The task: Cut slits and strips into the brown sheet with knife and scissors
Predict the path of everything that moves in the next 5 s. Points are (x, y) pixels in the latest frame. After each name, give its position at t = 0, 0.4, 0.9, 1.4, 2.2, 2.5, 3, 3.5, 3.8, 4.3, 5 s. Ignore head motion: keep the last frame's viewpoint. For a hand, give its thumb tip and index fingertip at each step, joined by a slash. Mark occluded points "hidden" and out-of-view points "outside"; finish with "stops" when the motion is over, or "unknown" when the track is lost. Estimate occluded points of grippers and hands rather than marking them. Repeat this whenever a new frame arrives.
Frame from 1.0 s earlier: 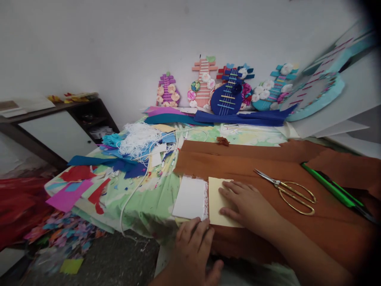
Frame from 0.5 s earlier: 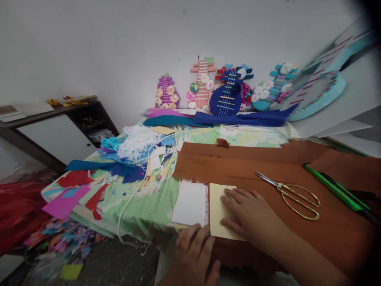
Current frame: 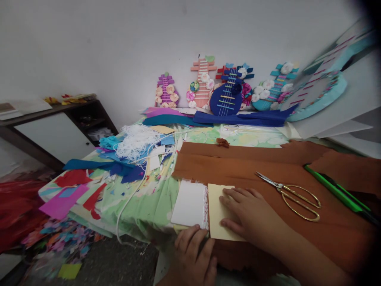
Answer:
green utility knife: (337, 191) (337, 191) (337, 191) (337, 191) hidden hidden (248, 160) (242, 164) (238, 158) (235, 157) (234, 157)
left hand: (212, 255)/(214, 241) (212, 256)/(214, 240) (211, 257)/(214, 241) (214, 207)/(218, 198) (218, 209)/(224, 207) (220, 210)/(223, 211) (225, 209)/(224, 210) (228, 208)/(225, 208) stops

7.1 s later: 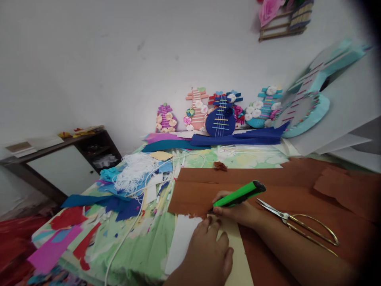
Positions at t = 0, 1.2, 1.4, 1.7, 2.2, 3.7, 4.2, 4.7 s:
green utility knife: (238, 196) (239, 193) (239, 191) (239, 193) (240, 192) (244, 189) stops
left hand: (230, 250)/(226, 238) (230, 251)/(227, 242) (229, 250)/(227, 242) (227, 249)/(225, 240) (226, 250)/(224, 241) (229, 250)/(228, 233) (229, 250)/(229, 231) (228, 247)/(232, 229)
right hand: (214, 210)/(214, 205) (218, 210)/(218, 207) (218, 210)/(219, 207) (218, 211)/(219, 207) (222, 211)/(221, 208) (225, 206)/(225, 206) (227, 211)/(227, 208) (225, 208)/(224, 206)

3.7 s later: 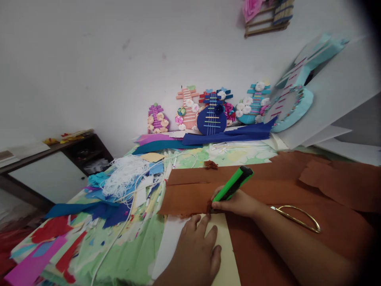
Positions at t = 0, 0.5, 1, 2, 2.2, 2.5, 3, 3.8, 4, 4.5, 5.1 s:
green utility knife: (232, 186) (233, 186) (231, 185) (231, 187) (227, 194) (235, 190) (239, 192) (244, 187) (242, 192) (242, 189) (246, 189)
left hand: (218, 248)/(218, 231) (218, 248)/(218, 229) (217, 245)/(221, 227) (218, 245)/(221, 227) (218, 244)/(221, 224) (218, 248)/(221, 224) (218, 248)/(222, 229) (214, 249)/(222, 231) (213, 250)/(222, 231) (220, 247)/(224, 228) (231, 259)/(228, 225)
right hand: (213, 204)/(214, 204) (215, 209)/(215, 206) (213, 206)/(213, 204) (214, 209)/(215, 208) (214, 215)/(213, 211) (215, 212)/(216, 207) (217, 210)/(221, 208) (222, 208)/(226, 207) (221, 212)/(224, 209) (223, 210)/(226, 206) (223, 209)/(227, 207)

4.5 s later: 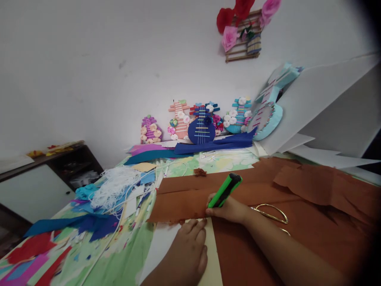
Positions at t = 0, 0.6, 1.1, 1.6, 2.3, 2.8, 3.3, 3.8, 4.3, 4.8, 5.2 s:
green utility knife: (224, 192) (227, 192) (227, 193) (235, 188) (239, 204) (238, 203) (239, 200) (237, 198) stops
left hand: (205, 249)/(209, 231) (214, 259)/(212, 228) (212, 260)/(212, 228) (217, 260)/(216, 230) (211, 245)/(214, 226) (210, 244)/(215, 225) (210, 245)/(214, 226) stops
right hand: (207, 213)/(211, 210) (208, 212)/(211, 210) (208, 212)/(212, 211) (212, 195)/(215, 197) (213, 209)/(220, 210) stops

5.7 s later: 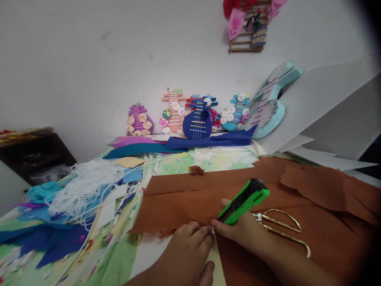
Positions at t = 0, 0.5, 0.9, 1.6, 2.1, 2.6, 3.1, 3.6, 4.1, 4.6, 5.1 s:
green utility knife: (242, 203) (241, 200) (244, 198) (243, 197) (239, 201) (240, 196) (238, 200) (237, 197) (236, 199) (236, 196) (237, 196)

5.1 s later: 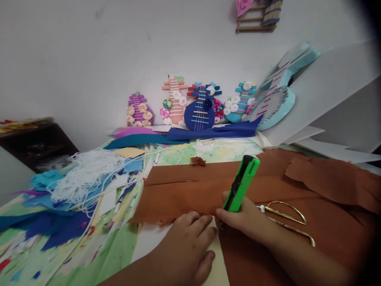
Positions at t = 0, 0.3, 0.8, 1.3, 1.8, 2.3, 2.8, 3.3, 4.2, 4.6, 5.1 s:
green utility knife: (240, 187) (237, 193) (233, 195) (232, 196) (235, 194) (235, 192) (231, 204) (231, 201) (230, 205) (230, 207) (233, 202)
left hand: (214, 254)/(220, 233) (213, 254)/(220, 235) (212, 252)/(219, 239) (212, 253)/(219, 240) (213, 253)/(218, 242) (213, 253)/(218, 240) (213, 252)/(217, 245) (219, 276)/(219, 239) stops
right hand: (216, 212)/(228, 214) (214, 217)/(226, 218) (214, 220)/(225, 222) (215, 223)/(225, 224) (215, 219)/(226, 223) (216, 219)/(226, 225) (217, 237)/(228, 239) (217, 235)/(225, 238) (219, 246)/(222, 247) (219, 248)/(226, 246) (218, 244)/(223, 244)

